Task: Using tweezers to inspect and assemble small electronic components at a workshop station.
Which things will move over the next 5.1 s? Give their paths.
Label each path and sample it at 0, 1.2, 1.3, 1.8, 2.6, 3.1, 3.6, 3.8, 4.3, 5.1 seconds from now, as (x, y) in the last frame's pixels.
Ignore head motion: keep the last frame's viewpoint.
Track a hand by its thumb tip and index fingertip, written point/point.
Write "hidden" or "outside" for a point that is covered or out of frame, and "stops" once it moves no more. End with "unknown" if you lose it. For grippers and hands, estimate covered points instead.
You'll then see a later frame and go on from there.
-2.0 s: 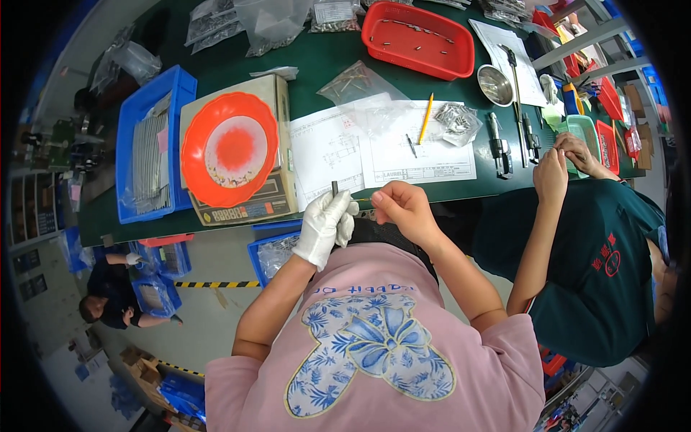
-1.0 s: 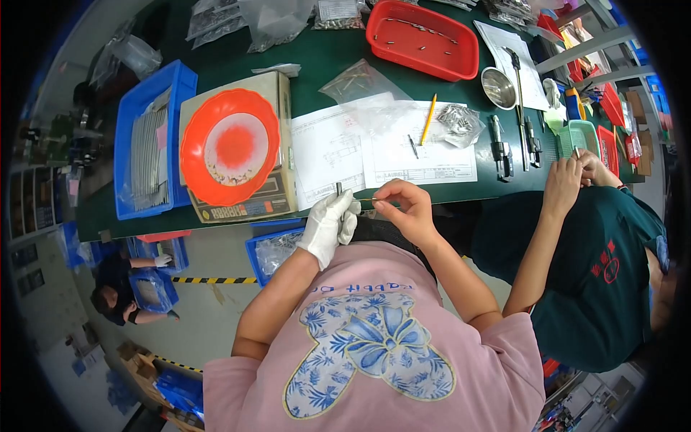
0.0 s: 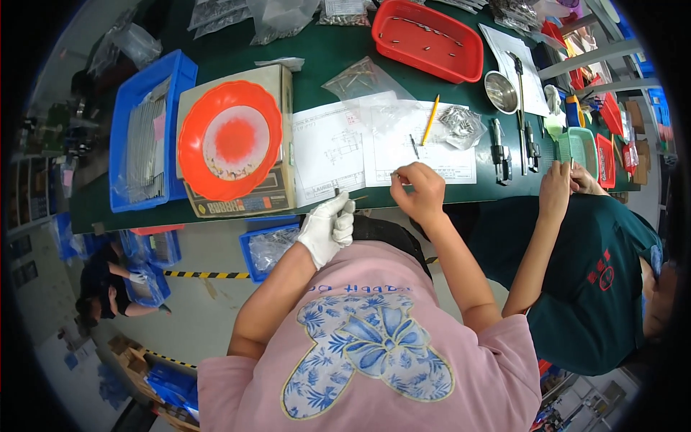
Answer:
T-handle metal tool with thin shaft: (339, 199) (312, 208) (306, 210) (308, 200) (337, 183) (346, 206) (340, 211) (341, 212) stops
small silver metal sleeve: hidden hidden hidden hidden (414, 185) (394, 213) (385, 218) (382, 221) (387, 225) (383, 230)
left hand: (345, 192)/(351, 206) (315, 202)/(324, 218) (310, 205)/(319, 221) (312, 196)/(321, 212) (346, 182)/(355, 200) (355, 203)/(364, 225) (350, 208)/(359, 230) unknown
right hand: (399, 178)/(401, 177) (453, 81)/(456, 89) (460, 71)/(465, 77) (463, 128)/(464, 128) (417, 189)/(413, 179) (397, 217)/(393, 209) (388, 219)/(387, 213) (384, 221)/(389, 221) (390, 226)/(392, 237) (385, 236)/(392, 237)

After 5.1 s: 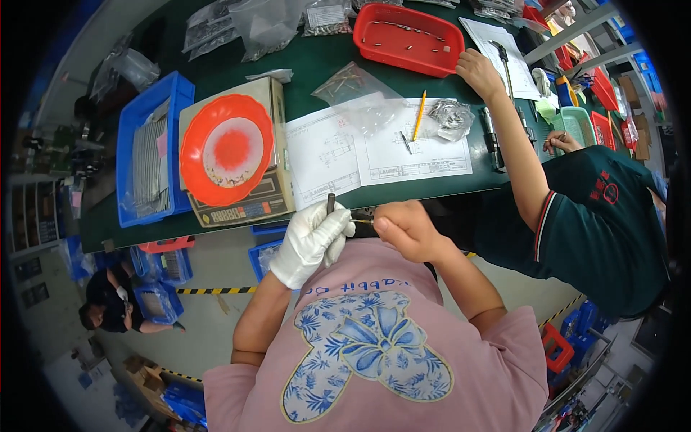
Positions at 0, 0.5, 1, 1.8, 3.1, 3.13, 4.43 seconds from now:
T-handle metal tool with thin shaft: (331, 211) (335, 213) (335, 206) (349, 215) (346, 213) (347, 216) (339, 212)
left hand: (342, 208)/(345, 229) (345, 213)/(348, 234) (343, 203)/(347, 225) (346, 222)/(361, 205) (329, 189)/(356, 203) (333, 196)/(359, 211) (349, 210)/(357, 228)
right hand: (376, 227)/(384, 228) (373, 236)/(381, 238) (379, 221)/(389, 224) (386, 214)/(395, 226) (388, 220)/(399, 224) (387, 220)/(399, 224) (381, 223)/(393, 219)

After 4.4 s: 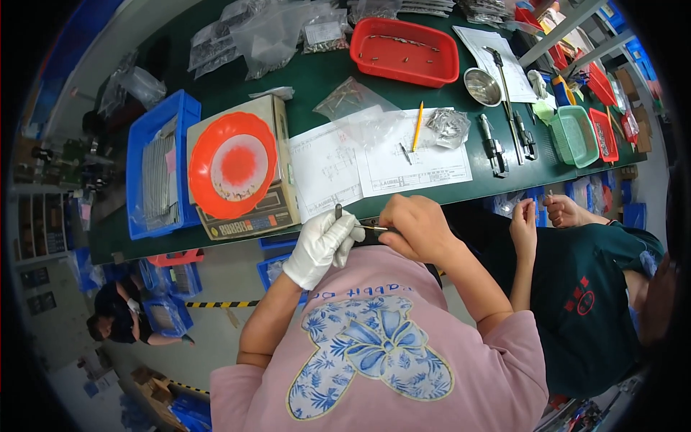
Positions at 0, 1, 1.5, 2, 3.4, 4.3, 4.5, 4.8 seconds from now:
T-handle metal tool with thin shaft: (340, 218) (364, 195) (358, 192) (349, 202) (335, 215) (349, 216) (345, 214) (326, 206)
small silver metal sleeve: (381, 229) (398, 197) (395, 191) hidden (371, 222) (369, 221) (368, 216) (369, 213)
left hand: (350, 216)/(358, 234) (368, 191)/(375, 212) (364, 188)/(370, 213) (358, 198)/(365, 225) (345, 212)/(345, 240) (355, 218)/(349, 224) (354, 220)/(347, 220) (337, 202)/(342, 227)
right hand: (381, 228)/(392, 224) (393, 200)/(404, 199) (392, 194)/(402, 194) (391, 211)/(397, 214) (374, 238)/(381, 233) (376, 215)/(396, 232) (374, 213)/(389, 231) (370, 217)/(373, 210)

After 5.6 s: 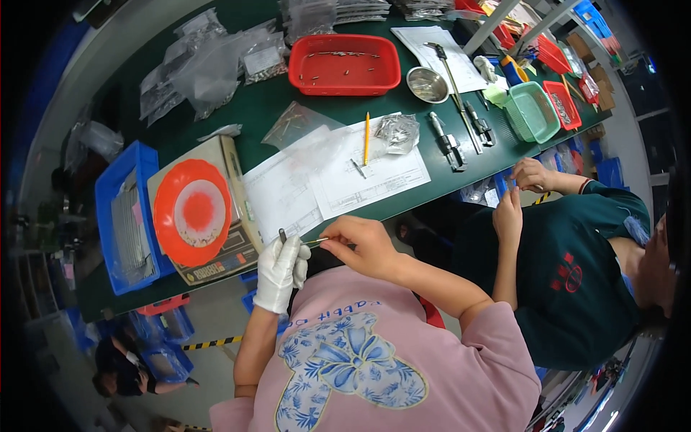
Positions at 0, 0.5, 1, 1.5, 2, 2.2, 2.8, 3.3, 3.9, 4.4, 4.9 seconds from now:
T-handle metal tool with thin shaft: (285, 241) (289, 241) (289, 241) (289, 242) (290, 239) (291, 240) (292, 237) (294, 239) (291, 238) (284, 241) (271, 262)
small silver metal sleeve: (323, 240) (321, 240) (326, 239) (323, 238) (326, 238) (324, 239) (328, 235) (331, 236) (330, 233) (336, 211) hidden
right hand: (327, 245)/(329, 239) (329, 244)/(329, 238) (325, 240)/(328, 236) (328, 234)/(326, 240) (328, 242)/(327, 235) (329, 239)/(326, 234) (329, 237)/(326, 231) (330, 240)/(329, 233) (329, 237)/(328, 234) (339, 215)/(341, 212) (344, 169)/(355, 172)

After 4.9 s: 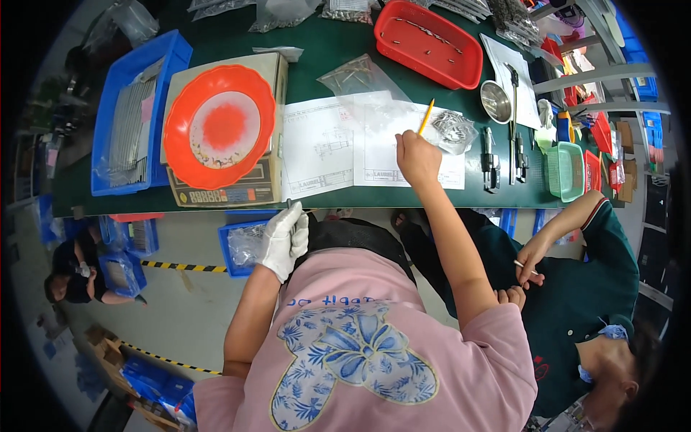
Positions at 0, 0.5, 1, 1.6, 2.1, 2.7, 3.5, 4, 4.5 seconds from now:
T-handle metal tool with thin shaft: (292, 207) (295, 199) (281, 208) (285, 208) (312, 185) (321, 203) (324, 208) (328, 210) (328, 212)
small silver metal sleeve: hidden hidden hidden hidden (404, 168) (373, 218) (373, 221) (374, 225) (367, 224)
left hand: (297, 204)/(302, 222) (300, 198)/(305, 216) (284, 203)/(290, 220) (288, 205)/(294, 222) (322, 184)/(327, 204) (334, 200)/(337, 225) (338, 204)/(340, 227) (341, 207)/(342, 228) (341, 210)/(343, 229)
right hand: (394, 141)/(402, 148) (430, 129)/(434, 136) (473, 95)/(474, 101) (442, 133)/(446, 132) (406, 174)/(409, 164) (375, 222)/(377, 216) (373, 224)/(379, 218) (372, 227)/(379, 228) (366, 239)/(374, 239)

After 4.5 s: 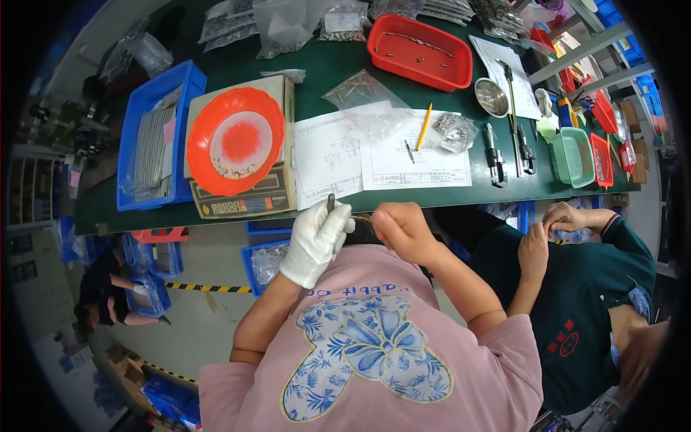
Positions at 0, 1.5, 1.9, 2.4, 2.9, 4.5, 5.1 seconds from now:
T-handle metal tool with thin shaft: (333, 208) (337, 219) (340, 210) (346, 211) (333, 207) (360, 211) (360, 209)
small silver metal sleeve: (371, 219) (370, 225) (373, 216) (376, 212) (368, 224) (389, 202) (391, 199)
left hand: (343, 204)/(348, 223) (334, 194)/(358, 201) (338, 212)/(350, 196) (351, 205)/(362, 212) (346, 201)/(346, 219) (357, 200)/(361, 178) (355, 213)/(365, 185)
right hand: (371, 232)/(379, 233) (372, 225)/(382, 231) (377, 217)/(387, 226) (380, 203)/(393, 228) (369, 224)/(379, 228) (392, 200)/(396, 212) (393, 193)/(398, 211)

